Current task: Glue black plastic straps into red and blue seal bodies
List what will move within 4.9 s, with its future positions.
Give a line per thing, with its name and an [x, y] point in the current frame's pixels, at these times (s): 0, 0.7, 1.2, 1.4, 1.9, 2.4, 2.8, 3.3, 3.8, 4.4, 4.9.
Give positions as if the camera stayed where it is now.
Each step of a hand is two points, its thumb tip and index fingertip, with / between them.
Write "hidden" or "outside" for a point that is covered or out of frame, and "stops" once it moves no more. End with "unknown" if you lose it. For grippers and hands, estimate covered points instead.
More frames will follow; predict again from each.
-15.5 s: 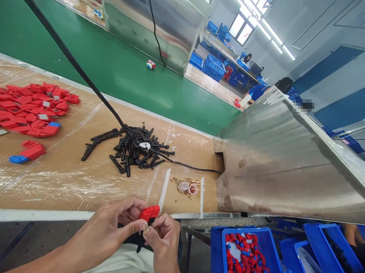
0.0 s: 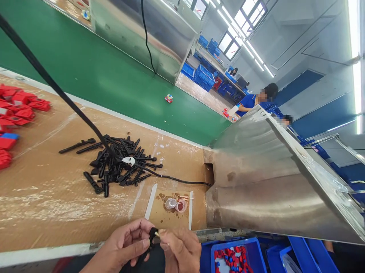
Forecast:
black plastic strap: [146, 249] [138, 257] [137, 256] [137, 256] [138, 252] [137, 252] [138, 253] [138, 252] [138, 251] [144, 250] [165, 237]
wooden cotton swab: [161, 236] [151, 245] [169, 235] [165, 235] [156, 233] [158, 233] [163, 231] [188, 208] [186, 205] [192, 206] [192, 204]
left hand: [153, 238]/[154, 236] [146, 243]/[150, 244] [146, 243]/[151, 238] [145, 243]/[152, 239] [145, 241]/[150, 235] [145, 240]/[151, 236] [147, 240]/[151, 237] [143, 239]/[149, 234] [148, 238]/[150, 236] [153, 238]/[155, 234] [172, 229]/[171, 225]
right hand: [164, 241]/[157, 237] [155, 247]/[147, 244] [176, 234]/[168, 234] [169, 234]/[162, 235] [163, 237]/[153, 239] [164, 235]/[157, 236] [170, 231]/[161, 234] [194, 209]/[186, 211] [189, 205]/[182, 206] [196, 202]/[191, 210] [200, 199]/[195, 209]

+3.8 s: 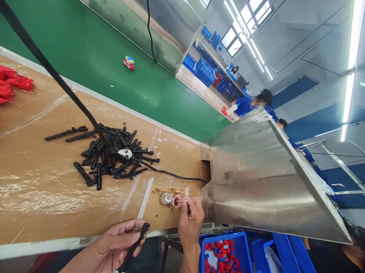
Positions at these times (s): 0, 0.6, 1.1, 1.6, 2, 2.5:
black plastic strap: [135, 246] [141, 244] [162, 232] [168, 232] [168, 232] [164, 232]
wooden cotton swab: [182, 200] [188, 202] [189, 200] [187, 214] [183, 215] [177, 224]
left hand: [146, 233]/[146, 231] [151, 233]/[152, 229] [170, 225]/[167, 220] [179, 226]/[172, 219] [175, 226]/[172, 220] [172, 226]/[171, 220]
right hand: [186, 201]/[178, 201] [192, 198]/[187, 205] [197, 195]/[191, 204] [195, 211]/[188, 219] [189, 211]/[183, 219] [179, 226]/[170, 230]

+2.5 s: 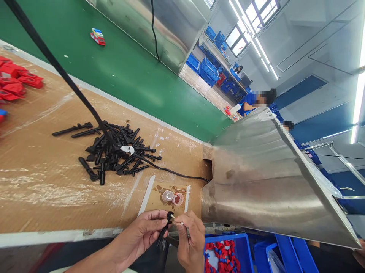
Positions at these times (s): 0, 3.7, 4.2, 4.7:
red and blue seal body: hidden [31, 201] [35, 213] [43, 216]
black plastic strap: [164, 229] hidden hidden [128, 249]
left hand: [172, 223]/[171, 218] [68, 197]/[79, 181] [26, 198]/[80, 198] [81, 204]/[81, 205]

